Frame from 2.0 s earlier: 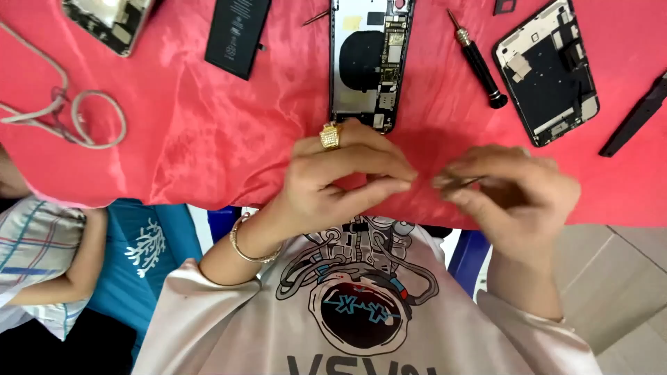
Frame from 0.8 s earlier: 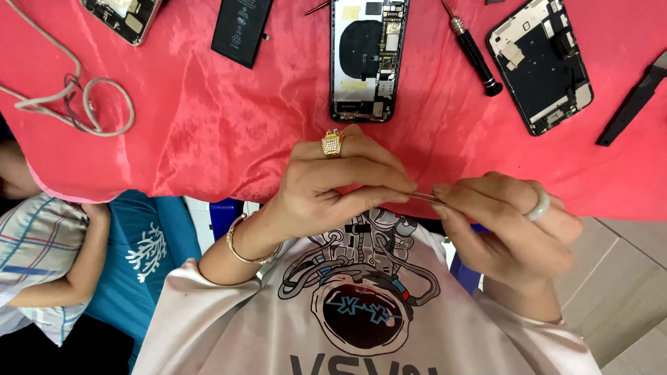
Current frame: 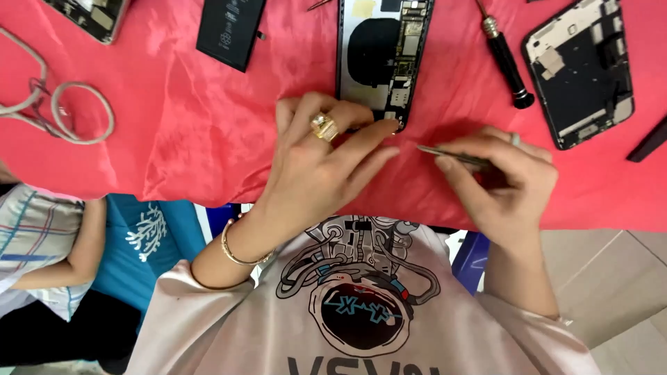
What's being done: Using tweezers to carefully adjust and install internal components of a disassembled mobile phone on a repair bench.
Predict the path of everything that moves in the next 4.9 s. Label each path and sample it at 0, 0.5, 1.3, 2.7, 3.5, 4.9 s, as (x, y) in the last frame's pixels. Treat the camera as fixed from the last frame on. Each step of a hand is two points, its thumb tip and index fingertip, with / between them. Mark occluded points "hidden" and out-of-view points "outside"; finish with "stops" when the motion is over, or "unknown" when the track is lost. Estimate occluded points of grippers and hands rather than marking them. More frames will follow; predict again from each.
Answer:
metal tweezers: (461, 158) (447, 129) (441, 127) (448, 131) (457, 125) (459, 127)
left hand: (400, 148)/(392, 124) (398, 110)/(391, 104) (392, 104)/(387, 105) (403, 108)/(402, 108) (412, 105)/(410, 107) (415, 107)/(414, 106)
right hand: (436, 152)/(443, 151) (420, 125)/(426, 126) (415, 122)/(422, 124) (427, 128)/(431, 123) (432, 122)/(436, 116) (431, 127)/(440, 116)

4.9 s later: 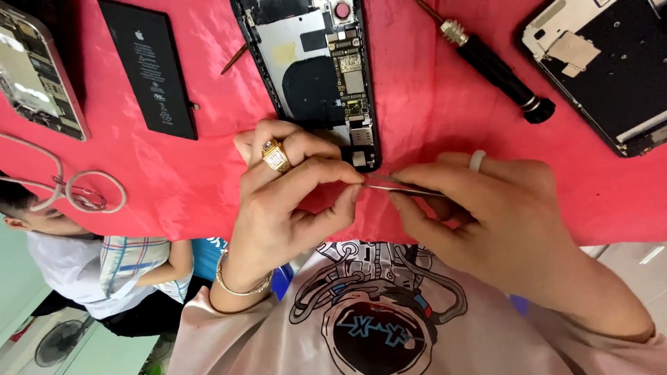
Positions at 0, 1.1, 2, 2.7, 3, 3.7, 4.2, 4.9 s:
metal tweezers: (423, 192) (452, 168) (458, 191) (435, 208) (411, 212) (410, 199) (373, 200) (351, 206)
left hand: (361, 176)/(357, 178) (359, 175)/(355, 175) (355, 192)/(346, 180) (319, 199)/(294, 183) (301, 193)/(290, 179) (294, 192)/(289, 187) (282, 202)/(281, 192) (269, 218)/(268, 208)
right hand: (389, 193)/(396, 181) (424, 162)/(428, 154) (443, 187)/(440, 170) (421, 192)/(425, 187) (398, 198)/(395, 189) (400, 187)/(399, 177) (360, 193)/(363, 184) (351, 210)/(346, 190)

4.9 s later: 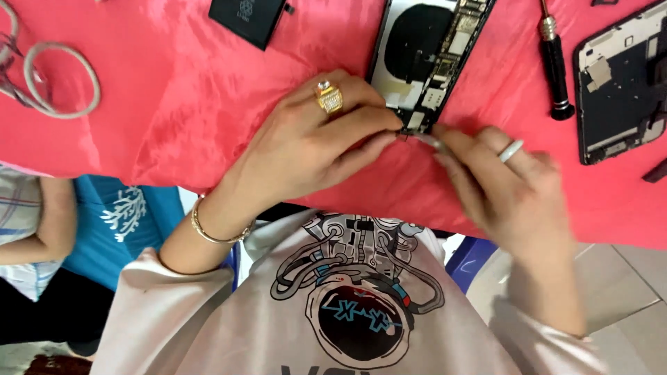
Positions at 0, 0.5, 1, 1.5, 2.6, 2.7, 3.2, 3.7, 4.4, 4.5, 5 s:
metal tweezers: (440, 147) hidden hidden hidden hidden hidden hidden hidden (539, 126) (540, 133) (524, 157)
left hand: (393, 130)/(394, 120) (374, 144)/(373, 139) (375, 152)/(375, 146) (375, 150)/(376, 147) (372, 153)/(372, 148) (372, 150)/(372, 148) (372, 151)/(373, 146) (379, 154)/(379, 148) (427, 175)/(431, 157) (454, 184)/(465, 158) (472, 184)/(481, 174)
right hand: (439, 151)/(441, 130) (466, 115)/(426, 105) (419, 115)/(400, 113) (402, 119)/(400, 120) (415, 120)/(400, 121) (414, 123)/(398, 123) (414, 130)/(398, 126) (423, 135)/(410, 127) (517, 136)/(515, 117) (515, 142)/(514, 118) (512, 162)/(510, 147)

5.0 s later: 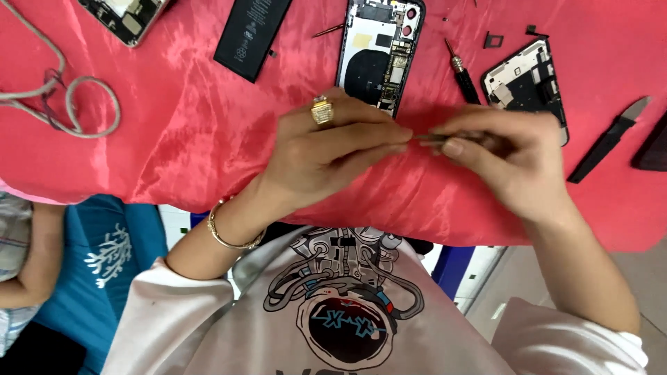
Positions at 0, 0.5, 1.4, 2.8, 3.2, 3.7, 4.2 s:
metal tweezers: (450, 139) (462, 198) (463, 208) (436, 151) (426, 132) (417, 126) (412, 126)
left hand: (401, 142)/(404, 130) (410, 193)/(415, 185) (420, 209)/(432, 196) (388, 139)/(379, 115) (386, 123)/(380, 117) (381, 119)/(375, 119) (378, 119)/(370, 119)
right hand: (442, 143)/(440, 133) (451, 206)/(446, 183) (457, 207)/(463, 195) (415, 158)/(419, 153) (408, 140)/(411, 140) (403, 137)/(410, 135) (402, 136)/(407, 134)

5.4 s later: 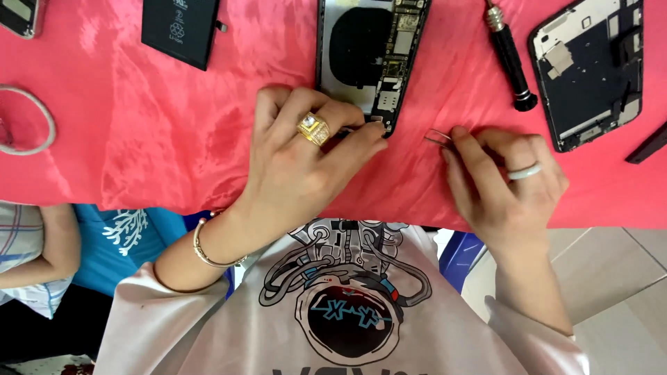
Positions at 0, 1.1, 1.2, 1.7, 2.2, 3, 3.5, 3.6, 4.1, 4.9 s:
black precision screwdriver: (508, 53) (503, 45) (513, 61) (471, 171) (453, 161) (428, 153) (409, 141) (410, 142) (401, 140) (394, 144)
left hand: (386, 126)/(377, 129) (374, 127)/(372, 132) (369, 121)/(371, 133) (355, 112)/(367, 131) (356, 112)/(354, 131) (346, 119)/(353, 130) (327, 125)/(337, 129) (329, 122)/(335, 129) (317, 122)/(327, 130) (315, 126)/(318, 136)
right hand: (452, 137)/(461, 129) (512, 49)/(516, 26) (513, 58)/(516, 41) (450, 157)/(449, 151) (444, 145)/(434, 143) (418, 153)/(419, 134) (416, 156)/(427, 166) (424, 155)/(434, 178) (388, 152)/(425, 176) (379, 148)/(406, 160)

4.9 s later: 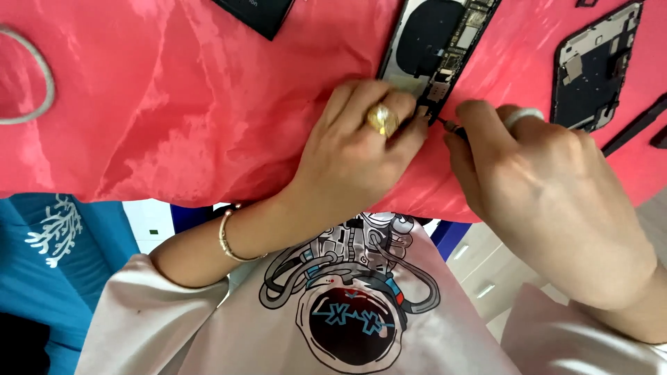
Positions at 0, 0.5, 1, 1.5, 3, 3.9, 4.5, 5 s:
metal tweezers: (522, 143) (522, 143) (522, 143) (522, 143) (522, 143) (505, 139) (492, 136) (479, 132)
black precision screwdriver: (462, 133) (456, 133) (460, 134) (468, 140) (558, 153) (544, 129) stops
left hand: (414, 110)/(413, 120) (399, 122)/(413, 120) (398, 121)/(408, 117) (403, 119)/(415, 114) (442, 123)/(459, 126) (449, 126)/(449, 108) (413, 120)/(424, 114) (414, 118)/(421, 111)
right hand: (458, 136)/(489, 147) (467, 142)/(479, 144) (455, 138)/(500, 165) (470, 144)/(479, 133) (536, 142)/(546, 138) (500, 142)/(521, 131) (488, 137)/(489, 127) (475, 127)/(480, 120)

